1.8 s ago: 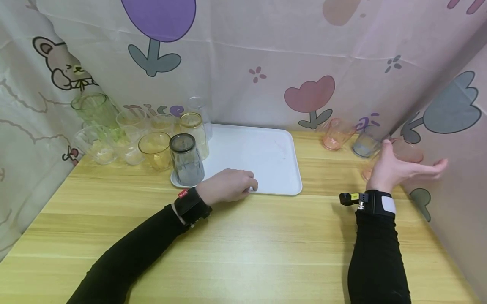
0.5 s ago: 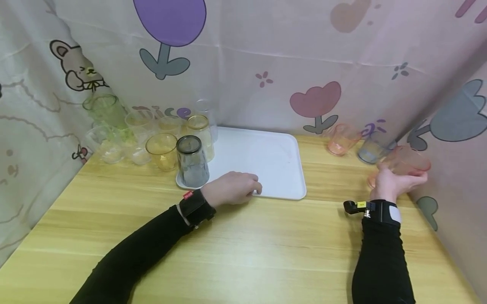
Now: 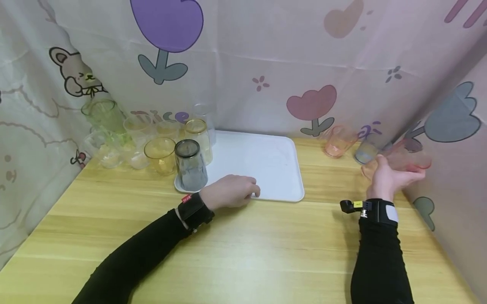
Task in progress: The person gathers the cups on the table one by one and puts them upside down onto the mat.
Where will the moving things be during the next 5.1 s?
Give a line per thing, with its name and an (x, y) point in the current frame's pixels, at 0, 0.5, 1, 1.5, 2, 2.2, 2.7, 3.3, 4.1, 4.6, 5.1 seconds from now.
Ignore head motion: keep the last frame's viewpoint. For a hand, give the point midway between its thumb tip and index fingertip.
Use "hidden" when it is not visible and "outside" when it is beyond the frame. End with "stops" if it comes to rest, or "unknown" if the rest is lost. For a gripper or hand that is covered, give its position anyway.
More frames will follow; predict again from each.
tall pink glass: (397, 163) (377, 148) (348, 138) (308, 140) (276, 151) (271, 155) (270, 151) (259, 133) (248, 115) (240, 124) (236, 125)
left hand: (257, 201) (258, 201) (260, 197) (267, 175) (266, 163) (265, 162) (264, 160) (262, 133) (255, 107) (244, 111) (239, 114)
right hand: (404, 159) (393, 146) (362, 137) (319, 139) (288, 146) (279, 149) (280, 150) (297, 152) (305, 174) stops

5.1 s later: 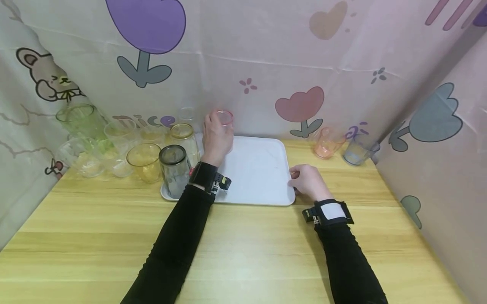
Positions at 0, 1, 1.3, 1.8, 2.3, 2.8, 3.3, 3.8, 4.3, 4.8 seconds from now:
left hand: (227, 116) (227, 117) (239, 114) (267, 138) (270, 196) (263, 207) stops
right hand: (295, 178) (295, 179) (295, 165) (310, 141) (334, 133) (346, 141) (341, 143) (339, 140) (334, 141) (334, 135)

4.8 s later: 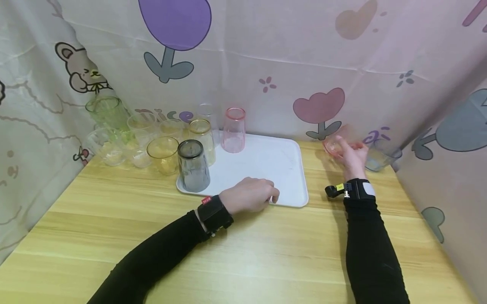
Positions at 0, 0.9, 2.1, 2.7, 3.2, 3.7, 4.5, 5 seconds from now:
short pink glass: (340, 143) (316, 126) (273, 140) (262, 135) (256, 119) (249, 126) (243, 145) (238, 151)
left hand: (274, 204) (279, 162) (272, 145) (264, 135) (261, 114) (257, 121) (248, 133) (246, 147)
right hand: (354, 138) (327, 119) (281, 131) (289, 131) (304, 135) (305, 153) (307, 164) (306, 165)

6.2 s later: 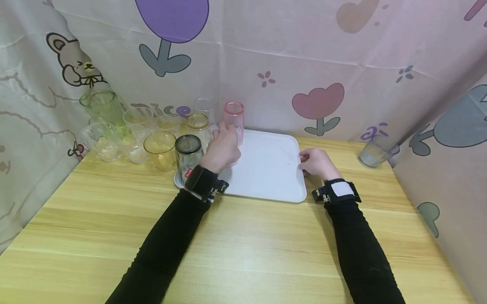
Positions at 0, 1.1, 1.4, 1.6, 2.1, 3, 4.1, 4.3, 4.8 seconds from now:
blue glass: (377, 151) (377, 151) (377, 151) (377, 151) (377, 151) (376, 152) (352, 131) (347, 127) (321, 124)
left hand: (236, 140) (286, 158) (296, 187) (295, 199) (289, 201) (288, 202) (285, 201) (289, 199) (291, 152)
right hand: (304, 162) (334, 121) (367, 118) (391, 124) (400, 146) (389, 151) (366, 128) (362, 121) (332, 117)

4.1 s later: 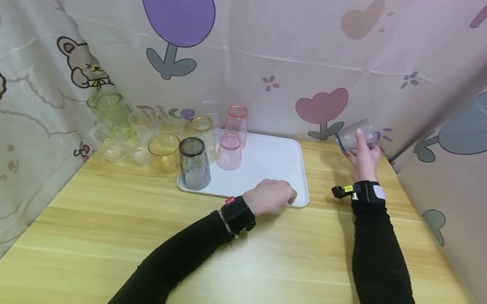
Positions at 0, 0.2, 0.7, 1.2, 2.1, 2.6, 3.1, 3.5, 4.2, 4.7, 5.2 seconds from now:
blue glass: (356, 136) (350, 132) (324, 128) (300, 131) (288, 128) (272, 131) (255, 137) (247, 147) (235, 173) (229, 175) (228, 176)
left hand: (288, 205) (292, 203) (294, 155) (291, 140) (287, 133) (273, 131) (260, 132) (256, 138) (244, 165) (239, 171) (237, 171)
right hand: (370, 133) (366, 126) (335, 122) (310, 123) (300, 126) (309, 132) (309, 155) (309, 165) stops

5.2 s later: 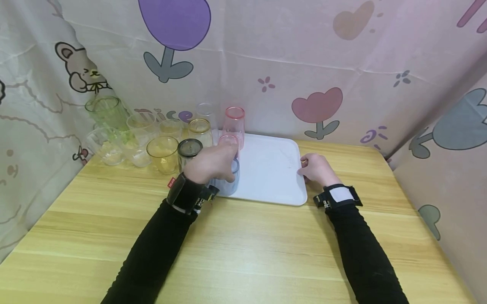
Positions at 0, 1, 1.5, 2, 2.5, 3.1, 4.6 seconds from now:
clear glass: (106, 146) (106, 146) (106, 146) (106, 146) (106, 146) (108, 144) (115, 114)
left hand: (235, 170) (245, 135) (184, 104) (100, 111) (81, 135) (97, 143) (96, 114)

